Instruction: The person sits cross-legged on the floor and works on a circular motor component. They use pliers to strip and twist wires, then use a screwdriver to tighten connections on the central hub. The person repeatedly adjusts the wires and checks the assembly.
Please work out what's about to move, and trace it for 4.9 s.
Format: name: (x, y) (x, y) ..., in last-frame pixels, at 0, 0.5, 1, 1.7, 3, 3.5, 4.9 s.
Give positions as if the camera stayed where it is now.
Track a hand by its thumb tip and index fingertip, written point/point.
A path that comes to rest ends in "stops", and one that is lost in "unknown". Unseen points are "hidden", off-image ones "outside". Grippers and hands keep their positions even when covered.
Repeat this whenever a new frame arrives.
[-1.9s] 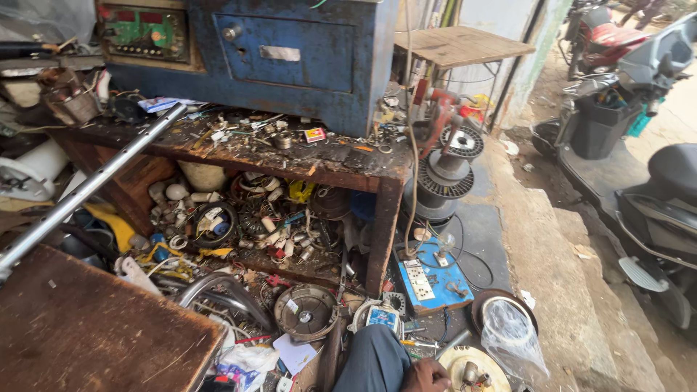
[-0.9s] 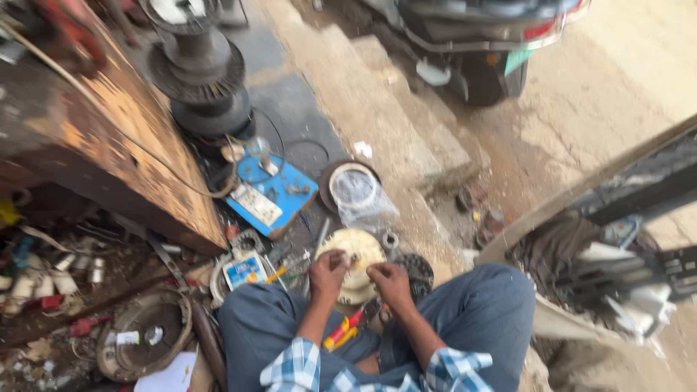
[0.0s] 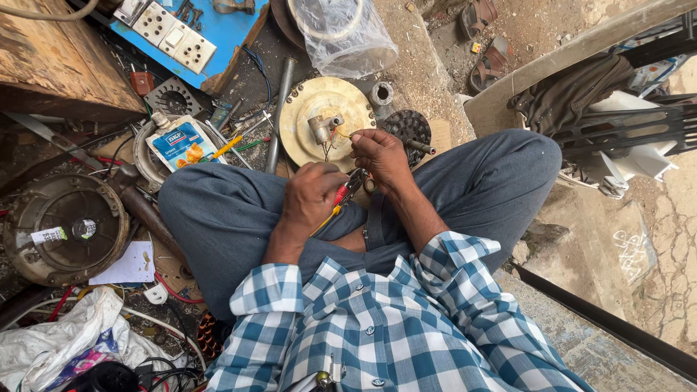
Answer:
left hand: (334, 181)/(341, 175) (344, 144)/(335, 124) (345, 140)/(335, 121) (346, 143)/(342, 123) (345, 148)/(341, 127) (343, 152)/(338, 129) (335, 150)/(329, 132)

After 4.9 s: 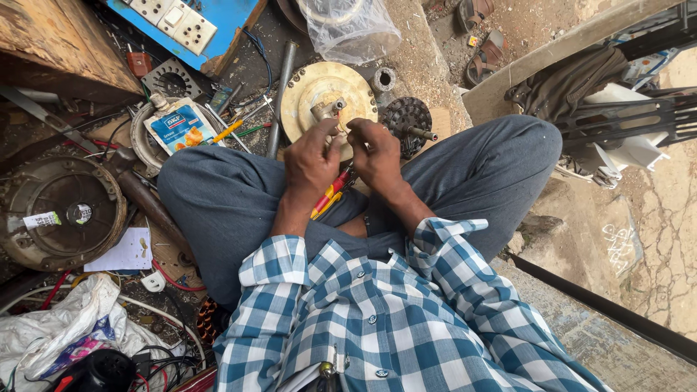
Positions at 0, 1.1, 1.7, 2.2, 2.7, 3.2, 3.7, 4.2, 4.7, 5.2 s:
left hand: (335, 137)/(330, 118) (346, 140)/(344, 133) (336, 138)/(333, 136) (339, 142)/(336, 138) (324, 139)/(325, 132) (329, 136)/(321, 114) (332, 138)/(328, 106) (328, 132)/(315, 96) (321, 128)/(302, 95) (322, 127)/(311, 100)
right hand: (353, 138)/(352, 125) (357, 133)/(357, 115) (361, 132)/(360, 123) (352, 137)/(352, 124) (354, 138)/(360, 123) (339, 143)/(343, 134) (342, 139)/(335, 131) (342, 127)/(343, 114) (341, 134)/(333, 124) (332, 128)/(333, 117)

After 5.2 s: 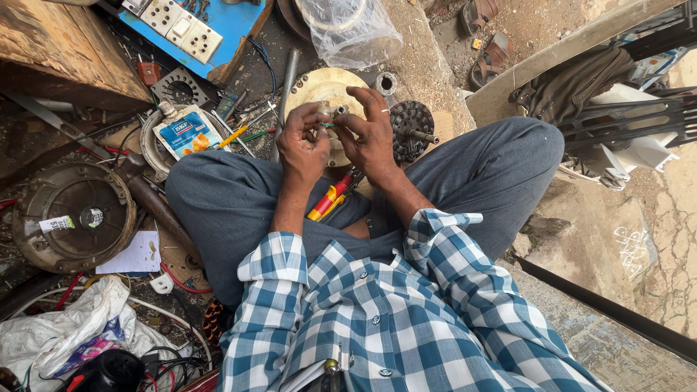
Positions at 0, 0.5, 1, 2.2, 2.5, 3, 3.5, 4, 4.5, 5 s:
green and black test lead with plug: hidden hidden hidden hidden hidden hidden hidden hidden (247, 65) (268, 67)
left hand: (327, 130)/(315, 103) (327, 134)/(316, 106) (330, 124)/(311, 102) (290, 128)/(264, 108) (174, 152)/(151, 140) (162, 258)/(143, 255) (283, 106)/(283, 108) (259, 97)/(256, 96) (28, 94)/(29, 76) (265, 76)/(251, 46)
right hand: (336, 130)/(337, 120) (342, 133)/(342, 123) (336, 130)/(334, 118) (376, 131)/(381, 114) (388, 160)/(388, 147) (369, 166)/(367, 156) (348, 133)/(357, 108) (338, 130)/(350, 100) (321, 128)/(335, 94) (363, 149)/(378, 116)

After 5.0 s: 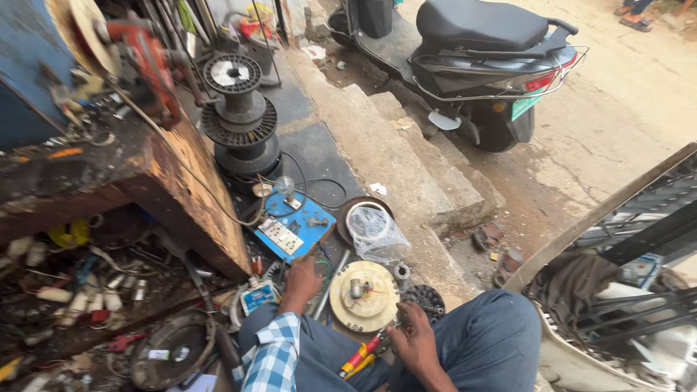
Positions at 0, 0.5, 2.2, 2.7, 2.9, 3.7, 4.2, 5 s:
green and black test lead with plug: (325, 267) (236, 280) hidden outside outside (377, 385) (252, 310) (269, 278)
left hand: (322, 272)/(316, 254) (228, 259)/(223, 262) (113, 258)/(88, 251) (210, 242)/(187, 229) (263, 227)/(246, 213) (373, 323)/(364, 329) (270, 244)/(266, 247) unknown
right hand: (388, 328)/(399, 301) (502, 279)/(547, 202) (416, 104)/(412, 112) (439, 127)/(452, 130) (418, 162)/(441, 161) (381, 314)/(368, 308) (422, 328)/(413, 335) (412, 334)/(400, 338)

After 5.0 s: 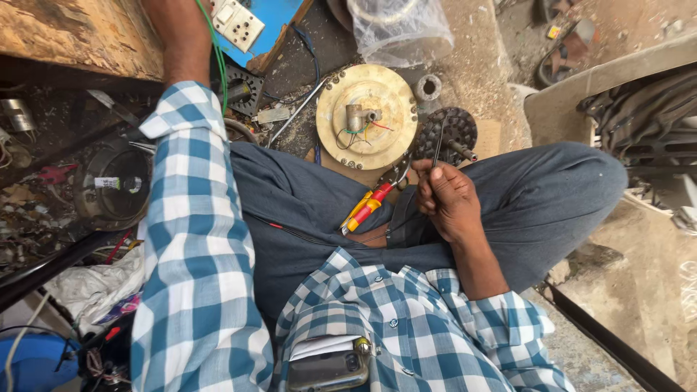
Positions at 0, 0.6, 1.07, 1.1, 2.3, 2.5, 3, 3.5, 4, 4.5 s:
green and black test lead with plug: (223, 82) (210, 166) (210, 165) (209, 164) (209, 166) (209, 165) (212, 165) stops
right hand: (438, 170)/(419, 170) (393, 186)/(373, 182) (422, 166)/(409, 166) (420, 165)/(410, 164) (395, 159)/(394, 162) (396, 158)/(394, 161) (396, 158)/(395, 159) (396, 156)/(394, 158) (403, 154)/(399, 156) (411, 166)/(398, 163)

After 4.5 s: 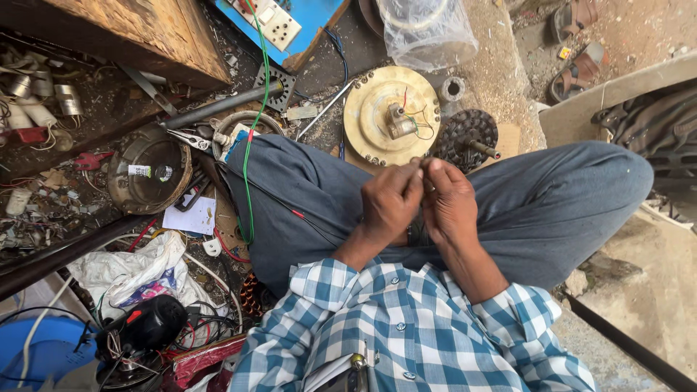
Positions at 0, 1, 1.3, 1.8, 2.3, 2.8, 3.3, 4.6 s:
small silver capacitor with wires: (402, 127) (402, 127) (402, 127) (402, 127) (402, 127) (402, 127) (402, 127) (415, 119)
green and black test lead with plug: (247, 156) (268, 68) (269, 67) (271, 90) (211, 173) (194, 209) stops
thin blue-handled screwdriver: (342, 147) (342, 147) (342, 147) (342, 147) (342, 147) (342, 147) (339, 90) (384, 148)
left hand: (418, 173)/(416, 164) (251, 3)/outside (257, 6)/outside (257, 33)/(248, 27) (172, 191)/(136, 170) (341, 174)/(339, 168) (342, 108)/(341, 110) (383, 161)/(377, 157)
right hand: (436, 162)/(423, 160) (455, 155)/(443, 159) (455, 154)/(443, 158) (458, 153)/(447, 151) (451, 179)/(465, 156) (405, 201)/(393, 184) (414, 168)/(419, 149) (408, 126)/(434, 107)

